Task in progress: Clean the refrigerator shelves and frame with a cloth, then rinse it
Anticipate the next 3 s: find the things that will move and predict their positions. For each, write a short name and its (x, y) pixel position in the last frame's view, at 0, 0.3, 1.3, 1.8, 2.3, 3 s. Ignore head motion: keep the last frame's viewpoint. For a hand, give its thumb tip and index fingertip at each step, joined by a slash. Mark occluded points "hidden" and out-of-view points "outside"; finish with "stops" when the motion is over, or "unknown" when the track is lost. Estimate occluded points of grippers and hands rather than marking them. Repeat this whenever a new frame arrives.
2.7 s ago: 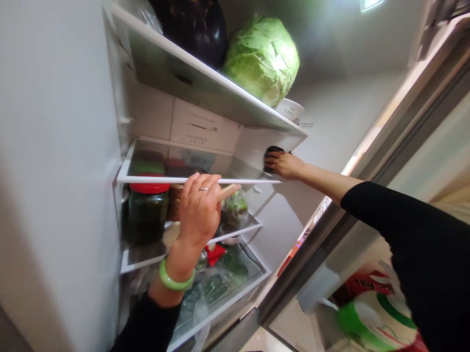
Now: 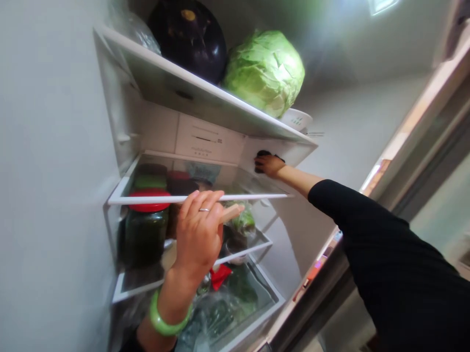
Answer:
dark gray cleaning cloth: (264, 159) (249, 157) hidden (235, 157) (215, 152) (193, 150)
right hand: (261, 168)/(255, 169) (247, 166)/(243, 167) unknown

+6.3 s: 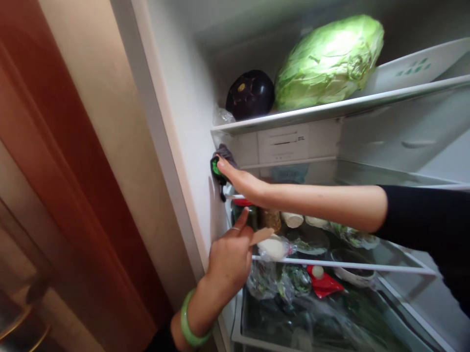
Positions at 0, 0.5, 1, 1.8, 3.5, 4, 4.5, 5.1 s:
dark gray cleaning cloth: (221, 166) (230, 166) (235, 166) (210, 189) (199, 75) (153, 91) outside outside
bundle of flat wooden sticks: (260, 236) (262, 244) (262, 253) (176, 249) (173, 253) (186, 246) (188, 248) (190, 243)
left hand: (242, 242)/(250, 239) (244, 240)/(247, 237) (248, 244)/(248, 238) (188, 232)/(201, 225) (186, 232)/(202, 230) (197, 229)/(206, 232) (195, 233)/(204, 235) (197, 230)/(206, 233)

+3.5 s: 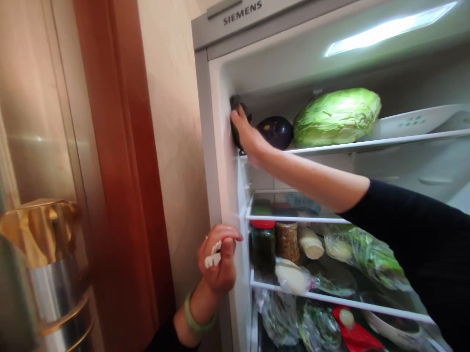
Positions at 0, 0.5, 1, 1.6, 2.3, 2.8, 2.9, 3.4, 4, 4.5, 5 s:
dark gray cleaning cloth: (239, 119) (218, 133) (263, 33) (323, 8) (316, 7) (320, 6) outside (226, 44) (201, 46) (194, 29) (211, 130)
bundle of flat wooden sticks: (214, 257) (223, 254) (226, 255) (227, 251) (245, 227) (271, 204) (268, 207) (257, 204) (258, 205) (265, 205) (239, 212)
left hand: (225, 240)/(237, 240) (232, 239)/(241, 242) (232, 242)/(240, 244) (233, 239)/(242, 243) (241, 223)/(249, 223) (259, 205)/(259, 207) (257, 207)/(258, 206) (247, 210)/(258, 199) (245, 211)/(257, 203) (248, 212)/(260, 204) (237, 211)/(247, 205)
right hand: (231, 111)/(225, 105) (220, 145)/(211, 138) (251, 57)/(245, 65) (314, 39)/(302, 34) (306, 39)/(298, 29) (309, 34)/(301, 22) (361, 17)/(352, 4) (230, 62)/(219, 61) (206, 73)/(192, 81) (204, 36)/(194, 43) (210, 146)/(191, 133)

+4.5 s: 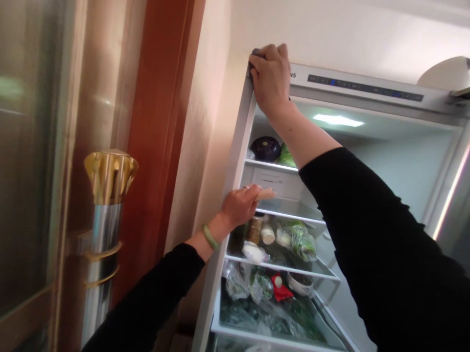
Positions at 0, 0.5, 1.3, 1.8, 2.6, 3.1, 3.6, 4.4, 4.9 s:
dark gray cleaning cloth: (254, 61) (245, 135) (300, 93) (415, 119) (299, 95) (309, 99) (306, 102) (308, 102) (280, 101)
bundle of flat wooden sticks: (264, 195) (253, 195) (251, 191) (250, 190) (255, 190) (258, 190) (260, 190) (261, 190) (273, 158)
left hand: (251, 197)/(260, 193) (254, 194)/(258, 192) (256, 189)/(256, 190) (256, 187)/(255, 189) (254, 191)/(260, 191) (253, 192)/(260, 190) (253, 192)/(260, 190) (251, 193)/(259, 191) (258, 165)/(259, 164)
right hand: (260, 69)/(248, 67) (239, 145)/(229, 131) (300, 96)/(294, 93) (418, 108)/(411, 113) (297, 97)/(290, 99) (305, 102)/(298, 100) (307, 103)/(301, 100) (305, 97)/(302, 94) (289, 93)/(286, 90)

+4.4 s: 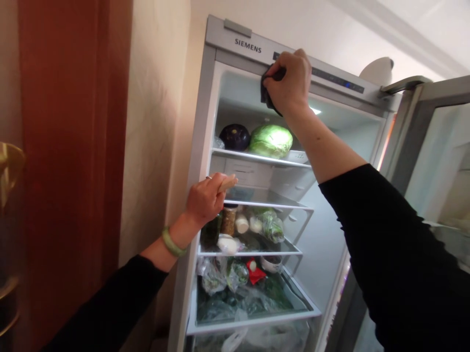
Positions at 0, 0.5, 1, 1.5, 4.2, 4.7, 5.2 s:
dark gray cleaning cloth: (272, 86) (244, 82) (256, 82) (227, 68) (397, 147) (378, 204) (365, 227)
bundle of flat wooden sticks: (228, 183) (239, 147) (240, 148) (237, 146) hidden hidden (324, 207)
left hand: (218, 186)/(226, 183) (224, 155)/(226, 154) (225, 149)/(225, 148) (227, 148)/(225, 148) unknown
right hand: (269, 81)/(265, 75) (253, 74)/(249, 69) (260, 77)/(256, 73) (236, 64)/(229, 69) (380, 140)/(376, 137) (366, 185)/(358, 186) (354, 210)/(347, 206)

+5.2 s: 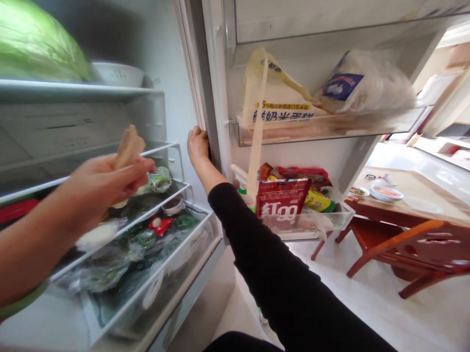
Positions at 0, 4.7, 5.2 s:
left hand: (149, 168)/(145, 172) (281, 115)/(272, 122) (276, 120)/(271, 125)

